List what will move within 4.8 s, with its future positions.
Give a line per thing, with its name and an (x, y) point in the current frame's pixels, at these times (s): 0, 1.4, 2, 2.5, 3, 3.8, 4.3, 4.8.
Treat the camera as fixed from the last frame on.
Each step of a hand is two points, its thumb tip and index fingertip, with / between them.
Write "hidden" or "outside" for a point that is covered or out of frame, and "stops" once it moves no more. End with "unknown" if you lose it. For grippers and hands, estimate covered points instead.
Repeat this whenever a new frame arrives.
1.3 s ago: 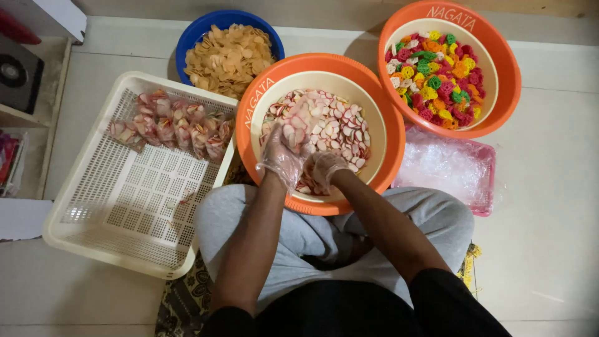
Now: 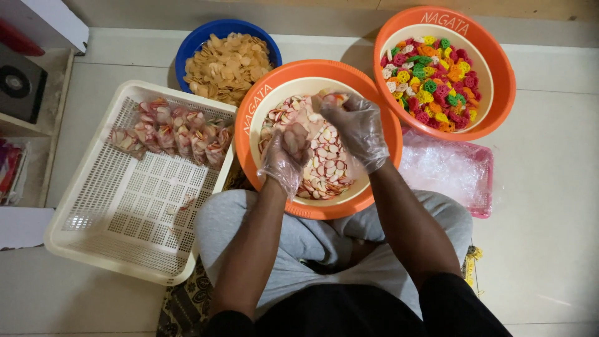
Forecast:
left hand: (278, 129)/(289, 140) (277, 120)/(284, 128) (262, 119)/(280, 127) (264, 121)/(279, 134) (263, 120)/(275, 130) (267, 129)/(285, 147) (274, 129)/(293, 137) (298, 133)/(292, 132)
right hand: (316, 95)/(320, 92) (304, 198)/(310, 175) (321, 181)/(326, 174) (319, 178)/(321, 181) (325, 171)/(326, 177) (318, 136)/(319, 138) (302, 136)/(297, 134) (318, 121)/(317, 113)

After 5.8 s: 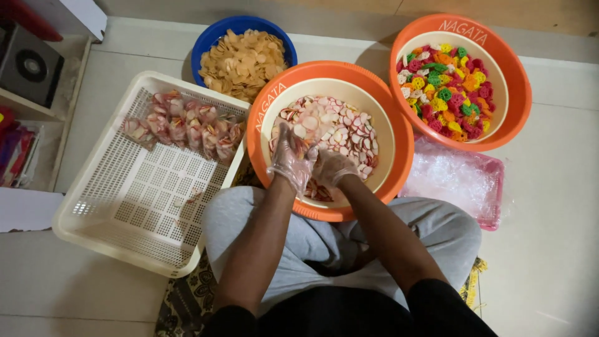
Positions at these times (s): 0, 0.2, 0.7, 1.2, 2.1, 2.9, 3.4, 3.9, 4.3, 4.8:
clear plastic bag of red-edged crackers: (305, 136) (306, 133) (304, 133) (302, 134) (311, 142) (313, 143) (312, 145) (317, 146) (303, 133) (301, 128)
left hand: (285, 120)/(295, 136) (284, 118)/(294, 135) (282, 118)/(294, 133) (283, 121)/(293, 132) (292, 123)/(301, 138) (292, 122)/(308, 140) (285, 128)/(311, 136) (301, 126)/(331, 136) (287, 123)/(297, 135) (281, 127)/(290, 128)
right hand: (314, 176)/(320, 161) (310, 169)/(317, 172) (323, 174)/(329, 168) (315, 168)/(319, 166) (338, 126)/(349, 136) (330, 127)/(331, 126) (322, 141)/(318, 137) (327, 143)/(324, 137) (345, 116)/(346, 116) (290, 170)/(305, 151)

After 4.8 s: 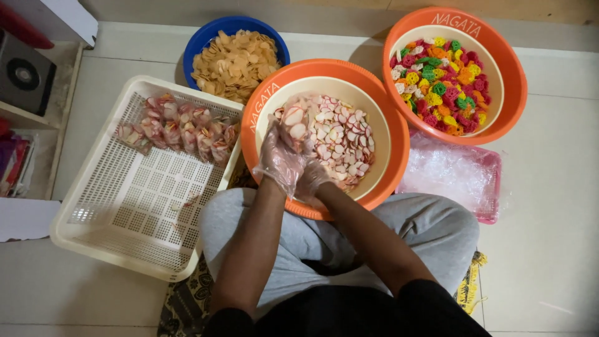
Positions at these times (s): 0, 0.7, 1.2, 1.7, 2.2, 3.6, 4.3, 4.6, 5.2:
clear plastic bag of red-edged crackers: (296, 125) (299, 123) (307, 129) (319, 138) (319, 138) (306, 133) stops
left hand: (276, 125)/(285, 126) (279, 119)/(290, 124) (289, 126)/(294, 136) (299, 122)/(305, 139) (299, 128)/(305, 141) (289, 123)/(302, 129) stops
right hand: (287, 168)/(301, 149) (300, 180)/(306, 175) (343, 133)/(339, 124) (338, 121)/(328, 117) (336, 120)/(332, 116) (316, 182)/(320, 181) (322, 185)/(328, 185) (318, 180)/(324, 183) (345, 112)/(346, 107)

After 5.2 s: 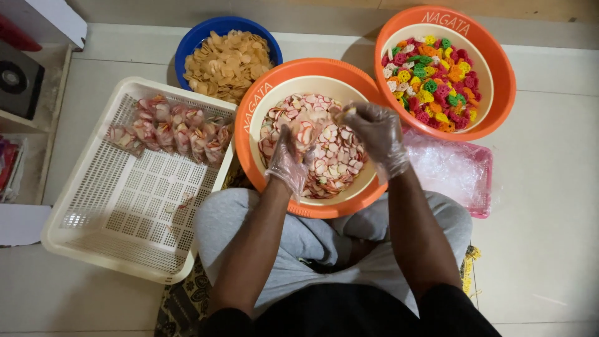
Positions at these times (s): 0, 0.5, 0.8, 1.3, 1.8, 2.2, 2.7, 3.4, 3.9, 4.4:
clear plastic bag of red-edged crackers: (305, 134) (310, 143) (305, 141) (320, 139) (346, 140) (343, 137) (349, 138) (344, 138) (317, 135) (222, 147)
left hand: (286, 124)/(298, 130) (293, 128)/(309, 139) (285, 126)/(305, 137) (292, 123)/(308, 134) (344, 118)/(341, 114) (340, 113)/(340, 116) (350, 121)/(343, 118) (357, 122)/(353, 124) (321, 121)/(319, 123) (205, 129)/(201, 133)
right hand: (339, 113)/(340, 107) (314, 135)/(308, 124) (312, 139)/(314, 126) (335, 133)/(333, 128) (359, 124)/(357, 118) (367, 114)/(381, 82) (361, 108)/(353, 107) (349, 125)/(350, 116) (325, 117)/(323, 113) (216, 130)/(215, 123)

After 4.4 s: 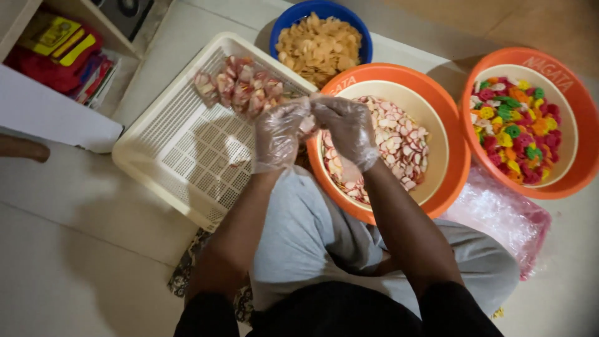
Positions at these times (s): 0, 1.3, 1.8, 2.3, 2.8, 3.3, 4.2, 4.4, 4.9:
clear plastic bag of red-edged crackers: (307, 124) (216, 100) (218, 103) (226, 98) stops
empty clear plastic bag: hidden hidden hidden hidden hidden hidden hidden (484, 205) (444, 164)
left hand: (307, 101)/(301, 104) (206, 97)/(206, 101) (217, 103)/(211, 110) (216, 119)/(203, 115) (318, 78)/(301, 66) (433, 165)/(427, 147) (467, 194)/(465, 186) (466, 190)/(460, 181) (430, 158)/(426, 140)
right hand: (313, 106)/(314, 99) (220, 95)/(225, 97) (227, 88)/(230, 85) (244, 80)/(245, 75) (387, 109)/(386, 107) (508, 182)/(505, 181) (472, 191)/(466, 188) (483, 187)/(477, 186) (473, 154)/(472, 151)

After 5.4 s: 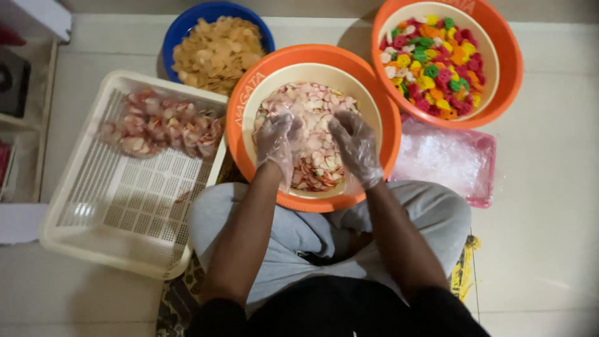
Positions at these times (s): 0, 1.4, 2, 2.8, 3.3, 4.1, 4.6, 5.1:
empty clear plastic bag: (314, 131) (321, 133) (325, 137) (320, 140) (324, 138) stops
left hand: (286, 117)/(281, 119) (285, 114)/(289, 120) (294, 116)/(295, 121) (286, 116)/(293, 126) (291, 116)/(300, 124) (302, 121)/(301, 121) (297, 122)/(302, 124) (290, 124)/(295, 123)
right hand: (332, 121)/(337, 115) (348, 132)/(340, 135) (347, 134)/(347, 136) (335, 139)/(338, 140) (346, 132)/(351, 137) (341, 136)/(340, 140) (331, 125)/(336, 118) (346, 128)/(340, 129)

